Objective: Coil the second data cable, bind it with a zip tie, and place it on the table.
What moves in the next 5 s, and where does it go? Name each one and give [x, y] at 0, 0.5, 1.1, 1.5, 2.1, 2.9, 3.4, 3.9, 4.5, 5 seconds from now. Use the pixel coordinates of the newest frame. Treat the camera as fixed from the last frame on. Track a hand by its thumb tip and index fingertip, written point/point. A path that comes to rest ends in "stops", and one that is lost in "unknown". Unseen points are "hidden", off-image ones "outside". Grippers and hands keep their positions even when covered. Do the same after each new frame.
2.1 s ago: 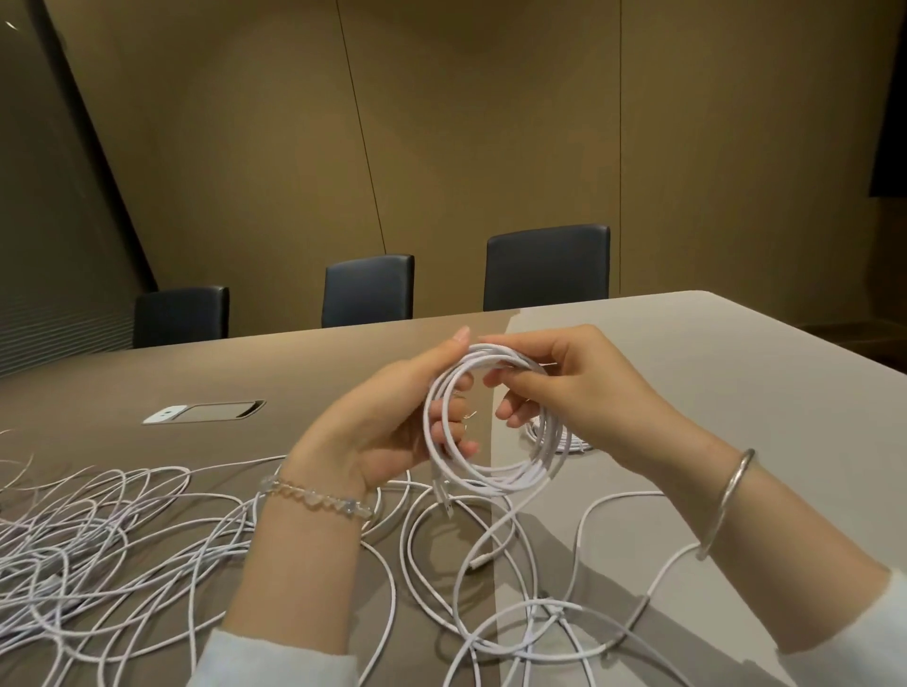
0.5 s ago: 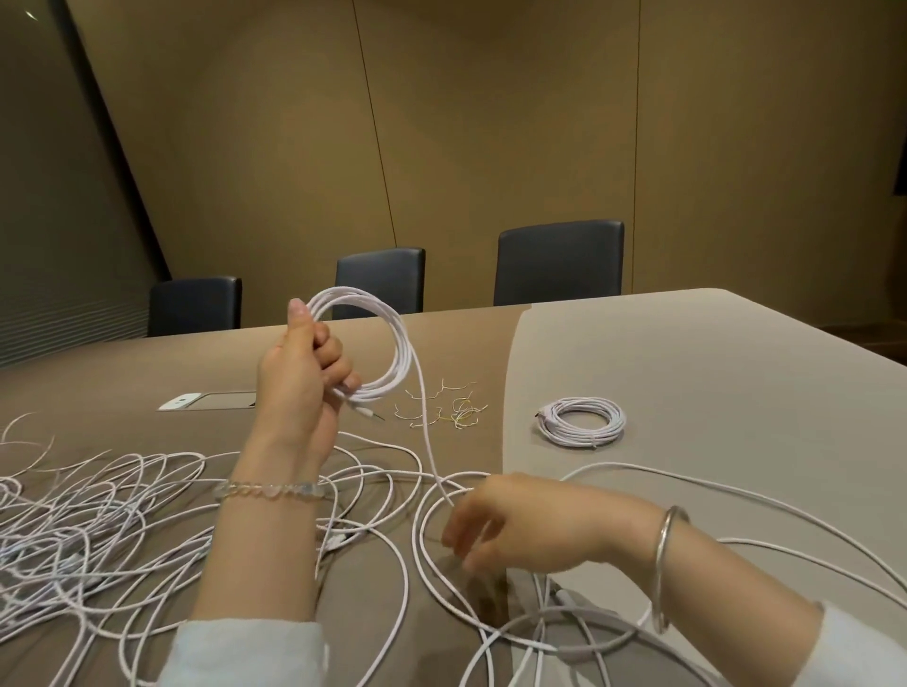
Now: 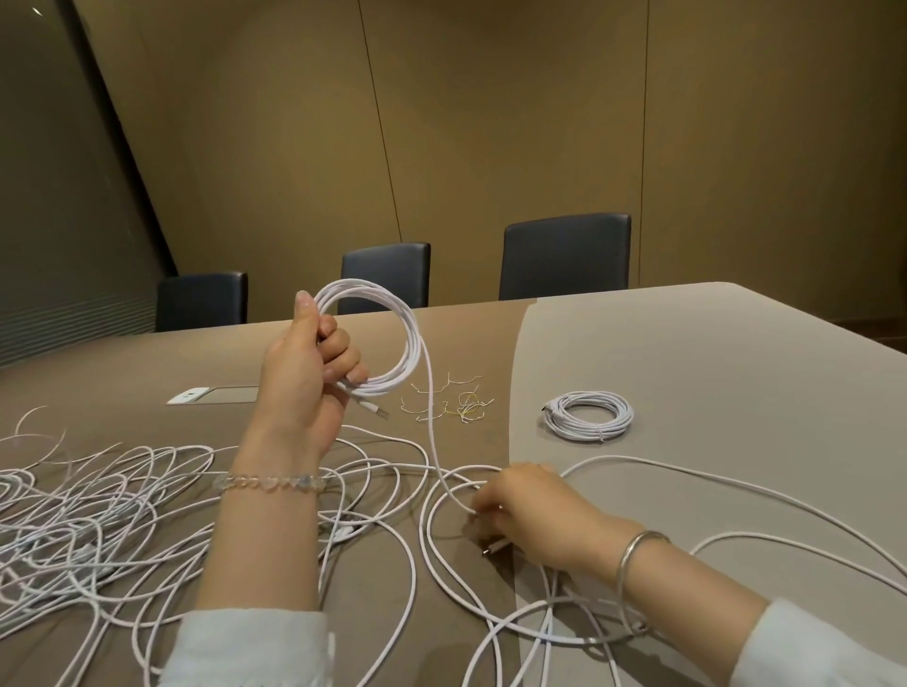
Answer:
white data cable: [368, 339] [470, 367] [479, 348] [479, 351] [489, 333] [367, 344] [459, 375] [495, 414] [369, 361] [495, 373]
left hand: [301, 294]/[331, 334] [436, 300]/[429, 356] [457, 308]/[440, 340] [449, 325]/[422, 345] [445, 289]/[449, 312] [309, 314]/[326, 333] [440, 311]/[443, 356] [479, 335]/[457, 372] [312, 332]/[331, 349] [493, 316]/[505, 379]
right hand: [477, 510]/[476, 519] [487, 393]/[467, 389] [522, 331]/[526, 338] [543, 313]/[525, 332] [537, 323]/[531, 276] [585, 437]/[598, 436] [490, 383]/[504, 390] [539, 356]/[562, 364] [578, 398]/[593, 409] [505, 405]/[523, 439]

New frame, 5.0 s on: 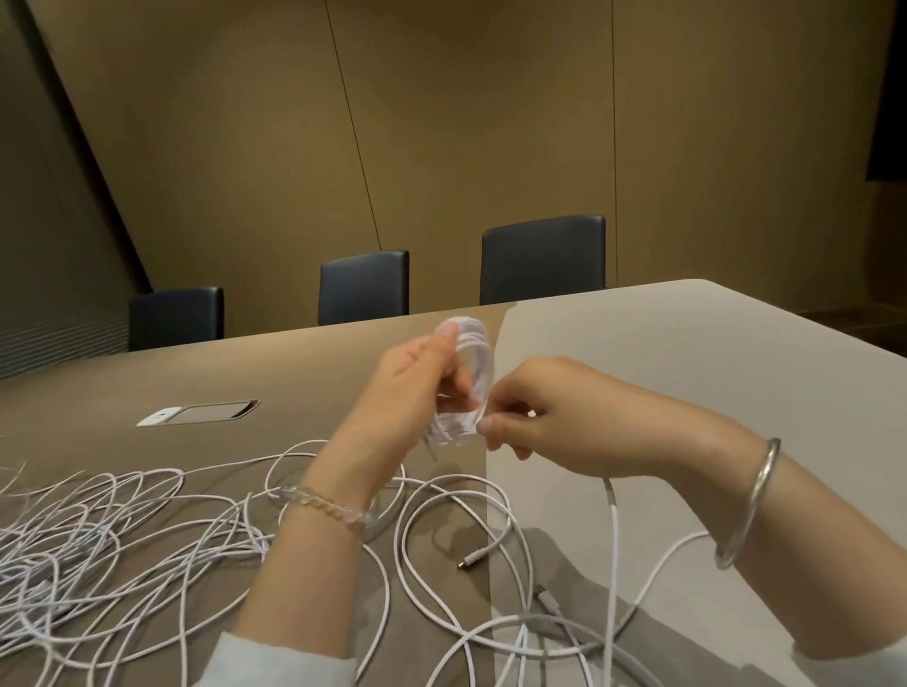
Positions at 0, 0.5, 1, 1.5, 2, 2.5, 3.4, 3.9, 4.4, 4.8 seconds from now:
white data cable: [459, 382] [455, 460] [402, 379] [357, 357] [472, 398] [465, 429] [493, 443] [403, 416] [396, 388] [410, 395]
left hand: [455, 324]/[470, 388] [479, 379]/[456, 426] [352, 330]/[345, 363] [292, 315]/[323, 345] [483, 336]/[508, 388] [466, 357]/[451, 396] [487, 356]/[476, 398] [385, 346]/[378, 381] [355, 340]/[347, 365] [364, 337]/[331, 385]
right hand: [470, 415]/[488, 449] [522, 428]/[530, 396] [539, 392]/[550, 386] [504, 445]/[496, 447] [475, 418]/[486, 413] [486, 337]/[478, 341] [513, 322]/[520, 321] [568, 297]/[605, 292] [527, 396]/[513, 393] [541, 387]/[533, 393]

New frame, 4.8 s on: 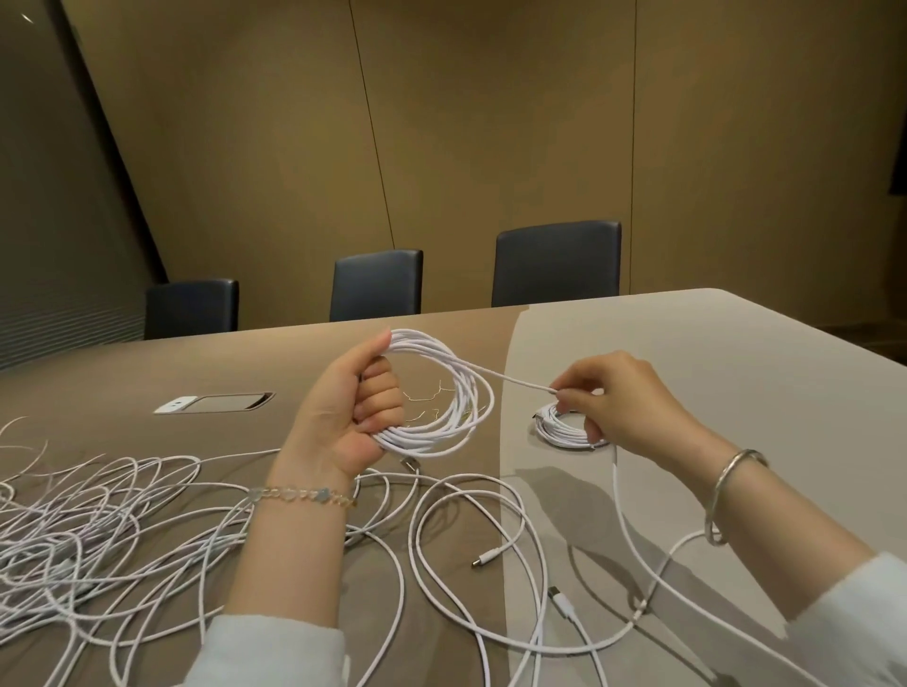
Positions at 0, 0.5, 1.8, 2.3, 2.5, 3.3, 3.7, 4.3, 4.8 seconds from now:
white data cable: [431, 392] [338, 387] [455, 431] [481, 430] [499, 433] [506, 420] [475, 386] [341, 374] [387, 390]
left hand: [389, 333]/[356, 379] [285, 345]/[300, 379] [468, 402]/[425, 404] [495, 401]/[489, 411] [506, 383]/[511, 401] [498, 351]/[472, 396] [436, 322]/[419, 372] [276, 337]/[299, 373] [364, 335]/[360, 367]
right hand: [560, 390]/[552, 395] [510, 492]/[547, 496] [527, 325]/[515, 326] [505, 340]/[487, 392] [482, 375]/[472, 391] [502, 346]/[496, 378] [476, 404]/[484, 315] [525, 453]/[530, 455] [469, 412]/[473, 418]

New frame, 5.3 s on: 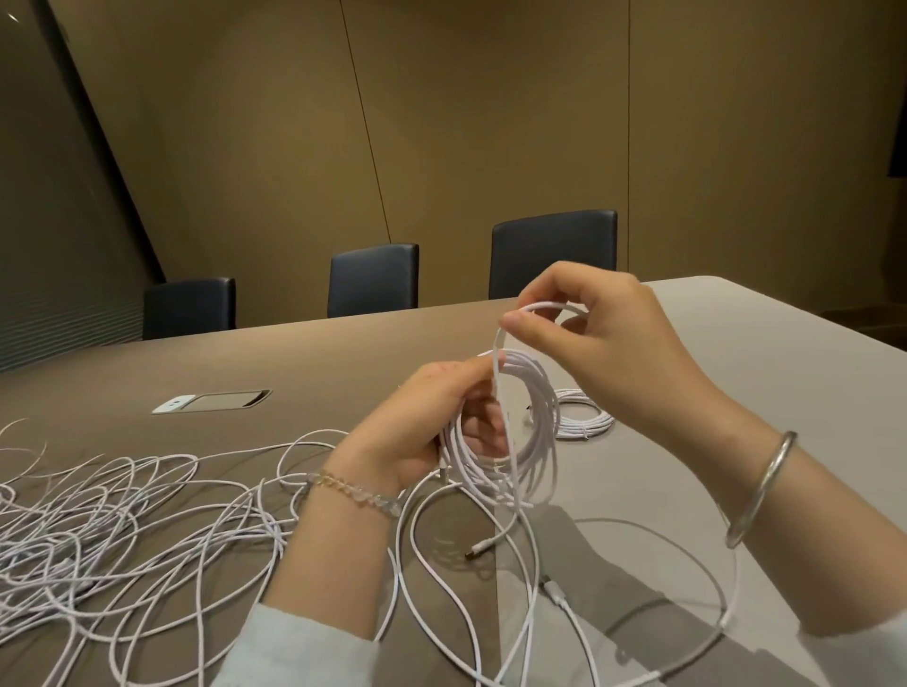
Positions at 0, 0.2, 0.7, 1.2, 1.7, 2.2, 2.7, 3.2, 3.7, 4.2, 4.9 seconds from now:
white data cable: [499, 425] [492, 415] [514, 414] [457, 369] [467, 492] [493, 405] [493, 395] [478, 393] [351, 362] [388, 385] [428, 385]
left hand: [507, 356]/[508, 403] [490, 343]/[463, 389] [509, 323]/[493, 390] [400, 300]/[403, 363] [475, 381]/[408, 438] [476, 313]/[481, 393] [466, 300]/[462, 369] [447, 299]/[430, 371] [266, 316]/[302, 360] [375, 335]/[369, 363] [398, 312]/[377, 360]
right hand: [502, 312]/[508, 316] [529, 288]/[543, 300] [491, 300]/[498, 324] [561, 291]/[574, 315] [538, 319]/[534, 342] [528, 296]/[503, 332] [519, 323]/[506, 313] [493, 349]/[489, 340] [560, 429]/[557, 424] [482, 381]/[476, 395] [560, 333]/[546, 330]

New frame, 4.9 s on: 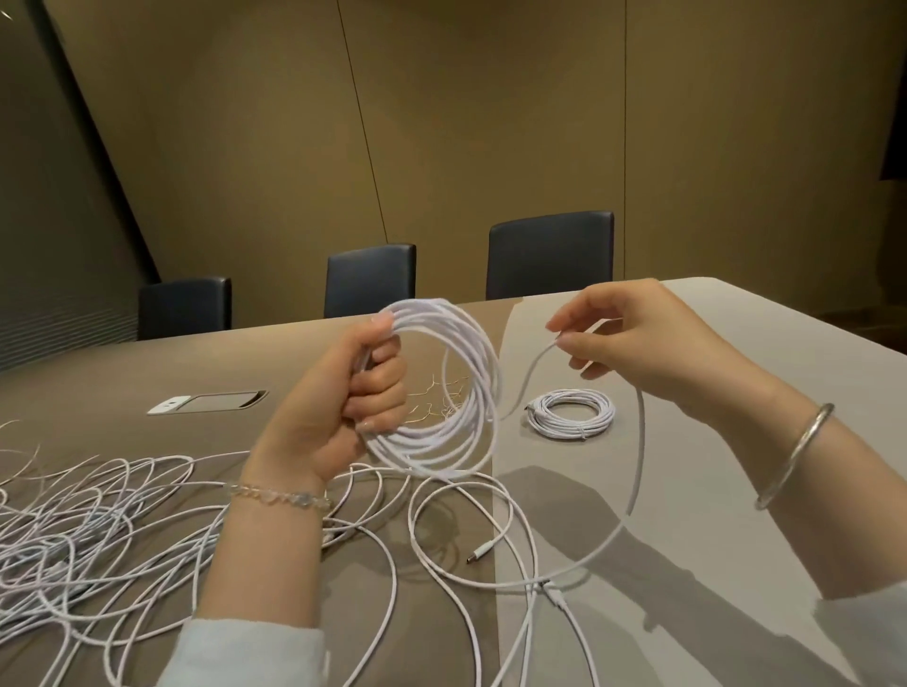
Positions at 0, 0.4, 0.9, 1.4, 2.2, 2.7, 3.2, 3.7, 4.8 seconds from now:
white data cable: [428, 385] [470, 466] [484, 441] [465, 455] [474, 425] [464, 417] [455, 414] [479, 402] [442, 371]
left hand: [398, 312]/[377, 360] [474, 385]/[427, 414] [491, 376]/[458, 412] [481, 394]/[451, 423] [470, 348]/[467, 388] [468, 406]/[469, 382] [469, 360]/[447, 384] [460, 337]/[453, 378] [395, 304]/[373, 360]
right hand: [559, 333]/[546, 330] [519, 364]/[485, 379] [496, 327]/[486, 353] [522, 317]/[519, 284] [510, 358]/[483, 369] [505, 345]/[496, 319] [499, 367]/[498, 323] [482, 378]/[485, 345] [485, 357]/[482, 328]

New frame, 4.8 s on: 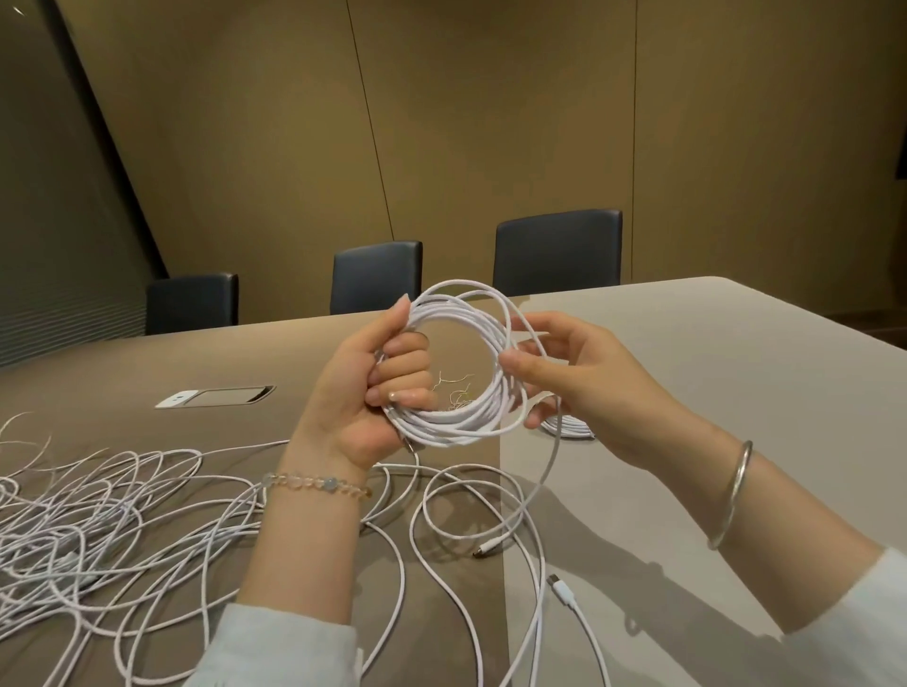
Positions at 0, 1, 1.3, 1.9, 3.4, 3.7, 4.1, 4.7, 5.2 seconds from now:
white data cable: [453, 367] [331, 365] [349, 359] [381, 365] [433, 388] [422, 397] [392, 367] [365, 375] [422, 367]
left hand: [407, 299]/[385, 355] [268, 332]/[281, 367] [294, 315]/[311, 356] [351, 312]/[356, 357] [386, 315]/[381, 365] [392, 317]/[376, 368] [343, 313]/[339, 356] [313, 333]/[311, 365] [377, 318]/[388, 348]
right hand: [497, 353]/[494, 324] [587, 370]/[604, 392] [510, 400]/[533, 402] [499, 355]/[506, 363] [539, 333]/[519, 358] [584, 301]/[564, 323] [564, 351]/[552, 348] [494, 424]/[493, 404] [458, 392]/[487, 401]

